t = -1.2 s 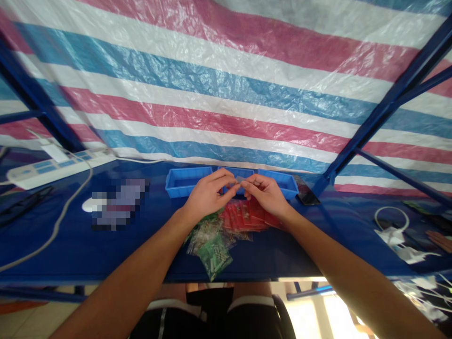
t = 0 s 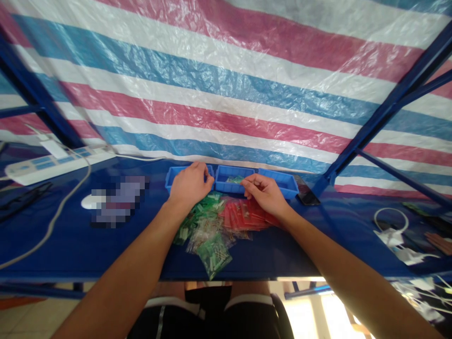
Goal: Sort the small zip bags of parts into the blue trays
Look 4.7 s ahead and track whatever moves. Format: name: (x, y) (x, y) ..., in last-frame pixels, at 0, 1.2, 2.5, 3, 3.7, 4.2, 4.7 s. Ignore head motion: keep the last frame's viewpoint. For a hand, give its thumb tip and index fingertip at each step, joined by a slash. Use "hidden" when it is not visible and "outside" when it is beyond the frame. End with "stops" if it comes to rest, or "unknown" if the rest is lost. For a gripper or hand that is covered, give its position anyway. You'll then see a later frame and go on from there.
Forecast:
red translucent zip bag of parts: (235, 211) (234, 210) (236, 203) (236, 202) (238, 201) (237, 195) (231, 177)
left hand: (210, 176)/(207, 176) (209, 174)/(212, 171) (236, 187)/(234, 194) (240, 196)/(234, 197) (235, 194)/(228, 202) (234, 184)/(230, 194) (223, 169)/(225, 177)
right hand: (243, 182)/(243, 187) (231, 217)/(224, 206) (235, 198)/(232, 197) (237, 193)/(235, 190) (239, 187)/(240, 180) (241, 185)/(238, 184) (234, 194)/(237, 173)

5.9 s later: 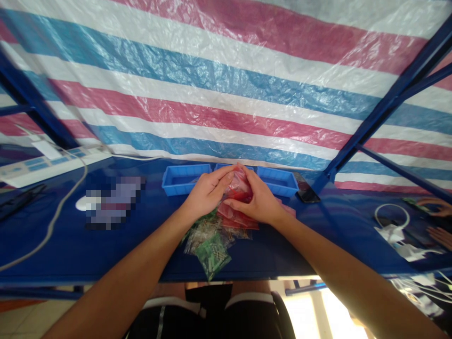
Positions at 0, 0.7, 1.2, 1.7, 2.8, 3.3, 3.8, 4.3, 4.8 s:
left hand: (233, 176)/(239, 167) (234, 176)/(238, 160) (244, 191)/(246, 168) (240, 185)/(241, 166) (242, 188)/(245, 167) (243, 188)/(243, 163) (243, 185)/(245, 170) (243, 189)/(245, 174) (243, 189)/(246, 177)
right hand: (226, 204)/(236, 163) (230, 197)/(234, 174) (234, 196)/(238, 184) (231, 197)/(236, 171) (235, 195)/(237, 177) (237, 191)/(239, 187) (237, 191)/(238, 182) (237, 195)/(237, 179) (236, 195)/(234, 180)

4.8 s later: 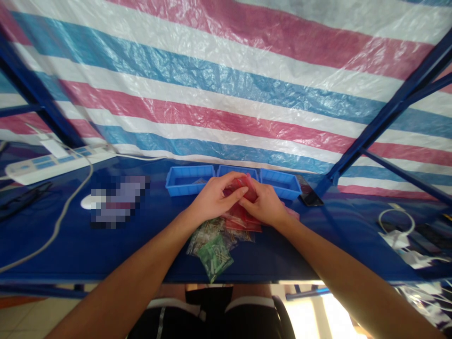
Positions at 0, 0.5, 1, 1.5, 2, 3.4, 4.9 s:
left hand: (247, 191)/(249, 179) (242, 181)/(242, 169) (242, 184)/(245, 172) (241, 181)/(243, 178) (242, 179)/(244, 178) (237, 175)/(237, 177) (248, 187)/(247, 177)
right hand: (239, 196)/(237, 181) (238, 193)/(241, 174) (245, 181)/(245, 181) (246, 181)/(246, 183) (246, 181)/(246, 183) (248, 179)/(245, 188) (254, 176)/(242, 181)

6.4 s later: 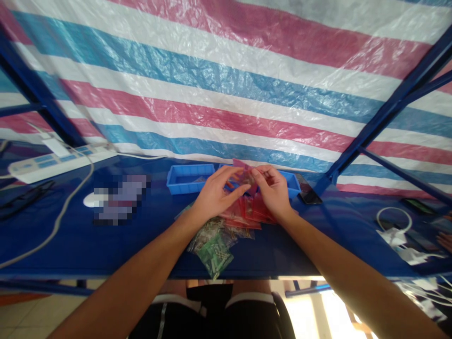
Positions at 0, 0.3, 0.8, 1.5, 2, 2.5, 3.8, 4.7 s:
red translucent zip bag of parts: (244, 174) (242, 175) (239, 176) (239, 188) (241, 196) (241, 200) (239, 181) (239, 183)
left hand: (248, 188)/(247, 172) (245, 184)/(244, 170) (234, 179)/(238, 169) (238, 180)/(239, 169) (240, 187)/(245, 181) (240, 191)/(246, 191) (237, 181)/(235, 162) (229, 185)/(239, 182)
right hand: (255, 171)/(254, 174) (254, 173)/(244, 176) (250, 174)/(249, 171) (243, 181)/(241, 180) (240, 185)/(238, 184) (240, 190)/(236, 189) (251, 175)/(250, 176) (251, 176)/(249, 175)

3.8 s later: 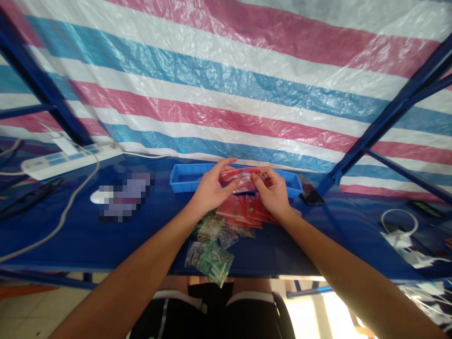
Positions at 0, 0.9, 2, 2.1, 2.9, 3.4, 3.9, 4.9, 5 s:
red translucent zip bag of parts: (240, 180) (240, 182) (241, 184) (240, 184) (240, 185) (244, 177) (248, 170) (240, 180) (240, 182)
left hand: (239, 180)/(237, 161) (231, 183)/(241, 181) (232, 181)/(241, 180) (233, 182)/(241, 181) (236, 183)/(243, 183) (235, 177)/(242, 173) (236, 173)/(237, 162) (236, 173)/(241, 166) (237, 174)/(241, 166)
right hand: (253, 174)/(251, 175) (252, 175)/(250, 174) (248, 180)/(246, 179) (245, 182)/(243, 182) (243, 187)/(240, 185) (243, 185)/(250, 167) (254, 171)/(255, 173) (251, 174)/(255, 164) (251, 174)/(254, 166)

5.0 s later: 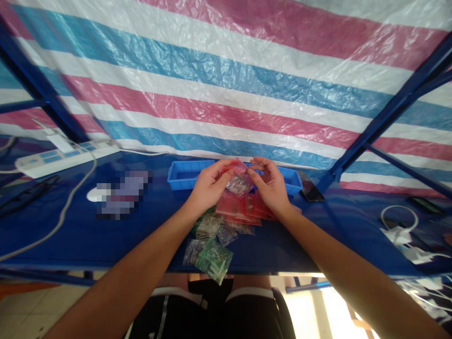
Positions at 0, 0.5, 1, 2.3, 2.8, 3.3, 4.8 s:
red translucent zip bag of parts: (239, 179) (242, 175) (241, 178) (240, 178) (241, 177) (248, 172) (242, 183)
left hand: (235, 171)/(240, 162) (236, 171)/(238, 161) (247, 186)/(248, 175) (237, 176)/(241, 170) (237, 171)/(237, 164) (240, 177)/(243, 175) (243, 180)/(242, 180)
right hand: (250, 171)/(253, 163) (254, 168)/(254, 167) (249, 172)/(248, 172) (245, 175)/(248, 164) (249, 171)/(251, 167) (258, 165)/(261, 167) (244, 179)/(247, 171)

